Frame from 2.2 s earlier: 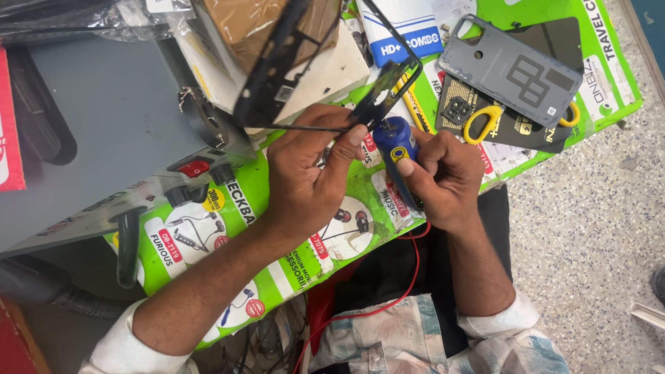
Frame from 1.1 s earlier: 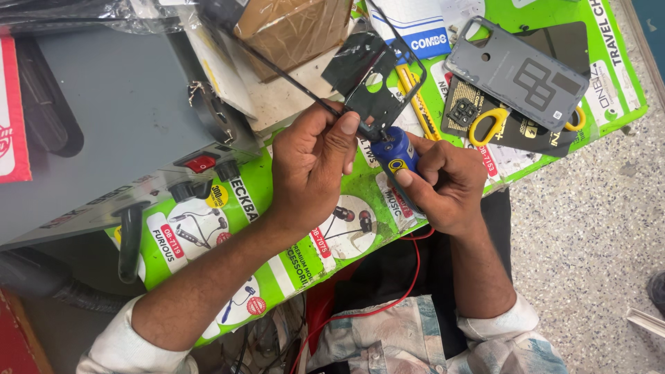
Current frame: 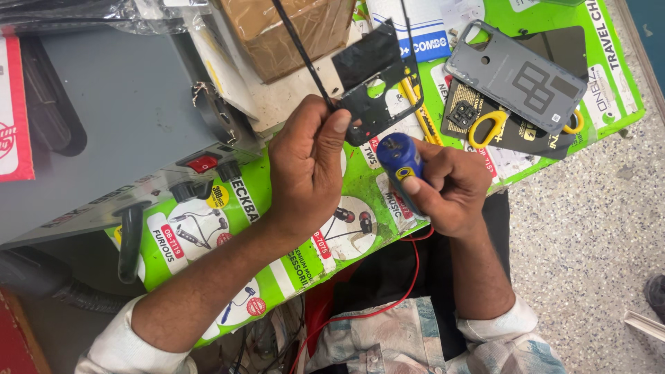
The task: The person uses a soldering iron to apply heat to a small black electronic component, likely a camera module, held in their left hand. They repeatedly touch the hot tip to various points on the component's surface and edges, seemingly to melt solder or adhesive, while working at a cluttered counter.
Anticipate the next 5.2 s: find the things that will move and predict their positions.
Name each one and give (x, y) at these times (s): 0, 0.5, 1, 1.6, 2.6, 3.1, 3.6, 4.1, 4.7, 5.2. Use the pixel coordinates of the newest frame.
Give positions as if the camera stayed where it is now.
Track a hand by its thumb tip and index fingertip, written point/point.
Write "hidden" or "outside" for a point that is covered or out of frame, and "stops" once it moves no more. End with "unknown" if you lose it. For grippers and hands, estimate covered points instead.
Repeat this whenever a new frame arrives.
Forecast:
black phone mid-frame: (364, 57) (375, 62) (375, 62) (378, 63) (377, 61) (374, 58) stops
blue corded repair tool: (404, 171) (418, 161) (415, 164) (412, 166) (417, 161) (420, 161) (417, 160) (420, 160) (424, 158) (435, 154)
left hand: (345, 115)/(343, 127) (352, 121)/(342, 128) (353, 123)/(346, 129) (359, 125)/(351, 134) (357, 123)/(352, 136) (353, 121)/(346, 140) stops
right hand: (410, 177)/(439, 187) (421, 163)/(446, 182) (420, 167)/(446, 183) (417, 168)/(444, 184) (424, 164)/(449, 178) (428, 160)/(451, 172) (425, 163)/(450, 175) (424, 160)/(450, 174) (430, 156)/(453, 171) (444, 151)/(465, 162)

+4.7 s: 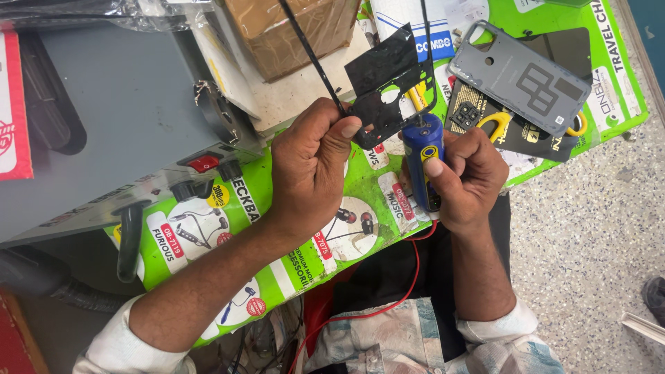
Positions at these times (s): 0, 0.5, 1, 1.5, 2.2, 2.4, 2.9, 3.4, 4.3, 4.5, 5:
black phone mid-frame: (376, 58) (376, 58) (376, 59) (378, 62) (392, 88) (423, 107) (451, 85) (403, 49) (412, 52) stops
blue corded repair tool: (426, 160) (437, 156) (431, 163) (431, 159) (439, 143) (418, 169) (419, 155) (399, 172) stops
left hand: (357, 122)/(350, 135) (354, 120)/(347, 134) (354, 120)/(346, 132) (355, 122)/(350, 128) (339, 119)/(349, 138) (350, 119)/(357, 143) (367, 126)/(382, 133) (340, 108)/(356, 121) (349, 121)/(362, 125) stops
right hand: (432, 158)/(455, 173) (446, 153)/(466, 164) (443, 165)/(464, 173) (439, 158)/(460, 176) (469, 129)/(468, 123) (430, 152)/(428, 126) (443, 136)/(444, 130) (398, 181)/(399, 136) stops

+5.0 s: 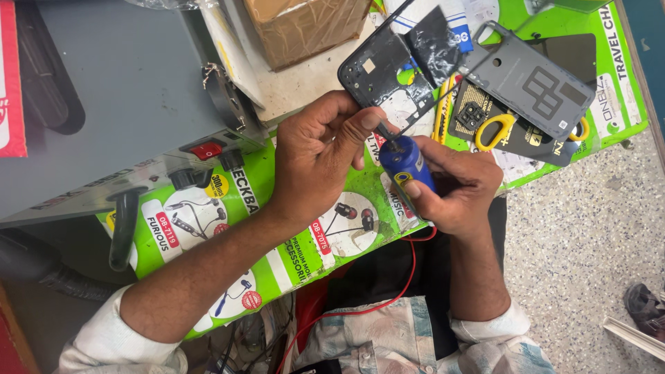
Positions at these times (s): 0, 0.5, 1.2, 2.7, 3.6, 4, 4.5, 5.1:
black phone mid-frame: (436, 47) (436, 51) (436, 57) (444, 68) (434, 67) (433, 67) (425, 69) (426, 67)
blue corded repair tool: (409, 175) (414, 173) (416, 173) (416, 171) (434, 160) stops
left hand: (373, 117)/(384, 122) (371, 117)/(381, 118) (375, 121)/(383, 120) (371, 120)/(367, 131) (346, 107)/(353, 128) (344, 105)/(350, 127) (338, 102)/(346, 126) (338, 104)/(348, 125)
right hand: (410, 179)/(414, 138) (414, 179)/(416, 137) (417, 176)/(419, 135) (419, 170)/(421, 132) (440, 158)/(441, 120) (438, 158)/(440, 120) (435, 159)/(439, 119) (440, 155)/(443, 117)

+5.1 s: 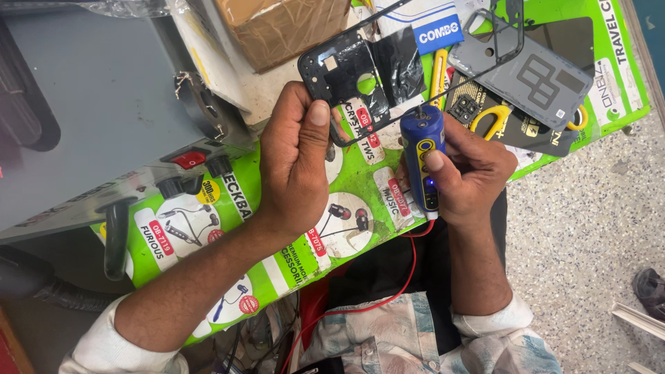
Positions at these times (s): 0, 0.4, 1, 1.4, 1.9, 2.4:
blue corded repair tool: (424, 156) (426, 155) (426, 156) (411, 163) (413, 163) (418, 164)
right hand: (431, 152)/(434, 112) (432, 150)/(435, 111) (431, 151)/(432, 114) (415, 162)/(420, 122) (418, 160)/(422, 120) (423, 159)/(427, 123)

